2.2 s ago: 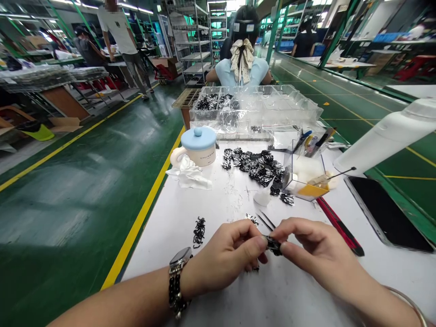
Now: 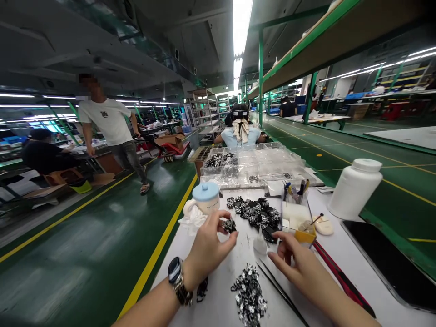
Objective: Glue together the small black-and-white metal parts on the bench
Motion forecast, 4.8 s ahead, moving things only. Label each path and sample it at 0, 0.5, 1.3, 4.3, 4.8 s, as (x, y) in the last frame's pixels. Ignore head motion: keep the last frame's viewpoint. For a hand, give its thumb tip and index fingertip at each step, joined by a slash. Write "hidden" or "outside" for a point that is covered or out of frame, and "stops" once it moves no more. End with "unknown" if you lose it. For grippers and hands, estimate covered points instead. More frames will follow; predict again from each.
black-and-white metal ornament: (230, 226) (243, 291) (249, 281) (260, 287) (260, 287)
small translucent glue bottle: (260, 244) (261, 246) (277, 248) hidden hidden
left hand: (235, 232)/(232, 219) (254, 300)/(246, 280) (252, 293)/(255, 269) (265, 301)/(258, 278) (266, 300)/(260, 279)
right hand: (271, 252)/(271, 240) (260, 250)/(263, 249) (273, 243)/(278, 242) unknown

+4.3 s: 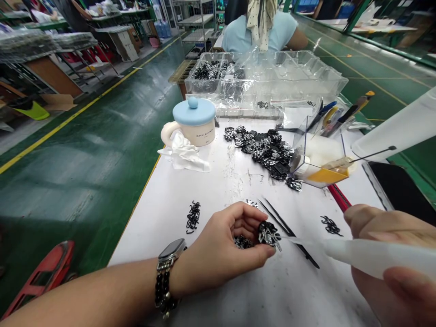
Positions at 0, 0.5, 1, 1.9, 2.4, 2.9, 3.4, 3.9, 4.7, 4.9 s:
black-and-white metal ornament: (269, 234) (269, 234) (265, 227) (249, 205) (264, 236) (265, 238) (279, 268) (279, 269) (274, 258) (266, 246)
small translucent glue bottle: hidden hidden (318, 184) (269, 181) stops
tiny metal trim piece: hidden hidden hidden hidden (282, 219) (278, 218) (281, 228) (278, 231) (290, 230) (292, 250)
left hand: (278, 253)/(266, 222) (279, 251)/(267, 223) (275, 246)/(264, 217) (259, 217)/(246, 195) (277, 264)/(262, 220) (276, 264)/(261, 222) (275, 288)/(289, 257) (275, 286)/(291, 263) (271, 274)/(284, 246) (269, 264)/(272, 236)

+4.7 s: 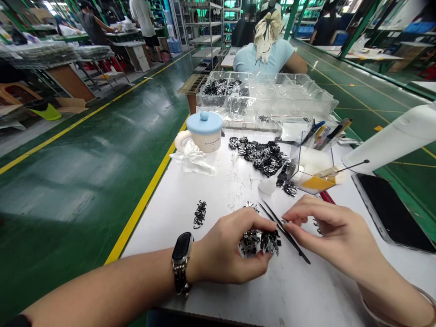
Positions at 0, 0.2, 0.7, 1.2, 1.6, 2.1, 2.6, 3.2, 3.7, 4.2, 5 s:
black-and-white metal ornament: (270, 242) (264, 233) (264, 232) (263, 227) (264, 227) (266, 227) (266, 228) (267, 230) (268, 233) (268, 231) (265, 228)
tiny metal trim piece: (283, 222) (285, 235) (270, 232) (266, 219) hidden hidden hidden hidden hidden hidden hidden
left hand: (267, 255)/(278, 231) (266, 248)/(269, 225) (265, 247)/(269, 223) (269, 242)/(266, 218) (269, 241)/(265, 218) (272, 242)/(266, 218) (272, 244)/(268, 221) (274, 244)/(270, 220) (274, 247)/(271, 224) (276, 253)/(269, 222) (275, 251)/(260, 222)
right hand: (286, 224)/(285, 222) (291, 238)/(288, 233) (271, 233)/(268, 232) (272, 223)/(269, 226) (276, 224)/(279, 235) (278, 227)/(278, 235) (279, 231)/(275, 231) (279, 233)/(277, 237) (279, 233)/(281, 244) (274, 227)/(278, 240) (269, 228)/(272, 232)

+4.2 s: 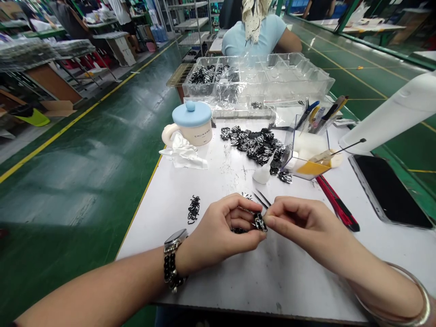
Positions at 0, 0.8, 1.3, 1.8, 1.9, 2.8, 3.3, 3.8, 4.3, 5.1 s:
left hand: (268, 244)/(261, 213) (267, 242)/(252, 213) (265, 241)/(251, 210) (268, 240)/(255, 212) (268, 242)/(255, 211) (270, 242)/(257, 214) (267, 242)/(257, 214) (267, 244)/(258, 213) (266, 245)/(257, 215) (260, 255)/(267, 213)
right hand: (265, 218)/(270, 230) (259, 220)/(264, 222) (260, 213)/(269, 226) (266, 218)/(269, 229) (264, 219)/(265, 224) (272, 224)/(265, 224) (271, 227)/(264, 225) (272, 229)/(259, 228) (272, 232)/(261, 233) (275, 232)/(263, 227)

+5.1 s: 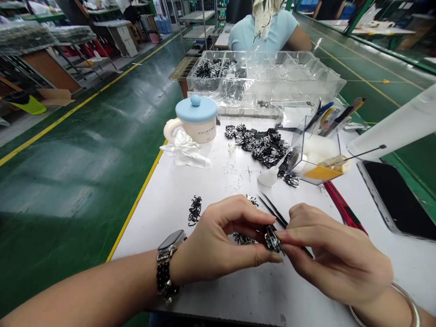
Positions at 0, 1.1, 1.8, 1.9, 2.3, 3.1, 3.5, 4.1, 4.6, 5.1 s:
black-and-white metal ornament: (271, 239) (276, 243) (277, 247) (277, 247) (274, 244) (273, 242) (273, 237) (271, 235) (273, 236) (271, 230)
left hand: (271, 268)/(282, 224) (280, 275)/(280, 231) (280, 279)/(279, 234) (281, 280)/(279, 234) (280, 275)/(277, 231) (277, 278)/(275, 231) (278, 270)/(275, 226) (268, 268)/(273, 224) (271, 272)/(275, 225) (271, 262)/(275, 219)
right hand: (287, 243)/(278, 239) (293, 243)/(283, 242) (292, 247)/(284, 248) (291, 248)/(283, 249) (287, 244)/(285, 251) (286, 247)/(282, 253) (289, 248)/(280, 246) (283, 239)/(275, 236) (285, 239)/(276, 235) (287, 231)/(276, 227)

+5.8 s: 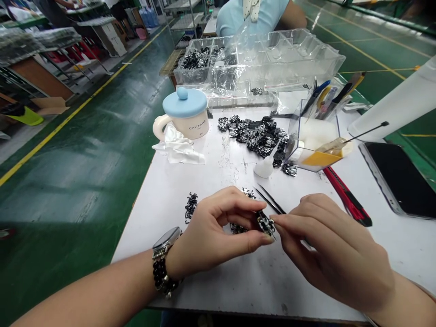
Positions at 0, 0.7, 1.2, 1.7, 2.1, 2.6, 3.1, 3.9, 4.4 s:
black-and-white metal ornament: (266, 223) (265, 224) (270, 230) (270, 234) (270, 233) (271, 235) (270, 235) (268, 233) (266, 234)
left hand: (269, 248)/(272, 211) (269, 245)/(274, 208) (269, 249)/(279, 210) (269, 254)/(278, 213) (272, 256)/(280, 212) (277, 260)/(280, 215) (278, 263)/(280, 218) (275, 259)/(272, 219) (274, 258)/(271, 218)
right hand: (280, 229)/(274, 229) (279, 233)/(272, 227) (285, 243)/(279, 236) (295, 244)/(284, 239) (296, 240)/(284, 238) (294, 246)/(280, 242) (283, 234)/(283, 245) (282, 237)/(276, 243) (282, 236)/(273, 242)

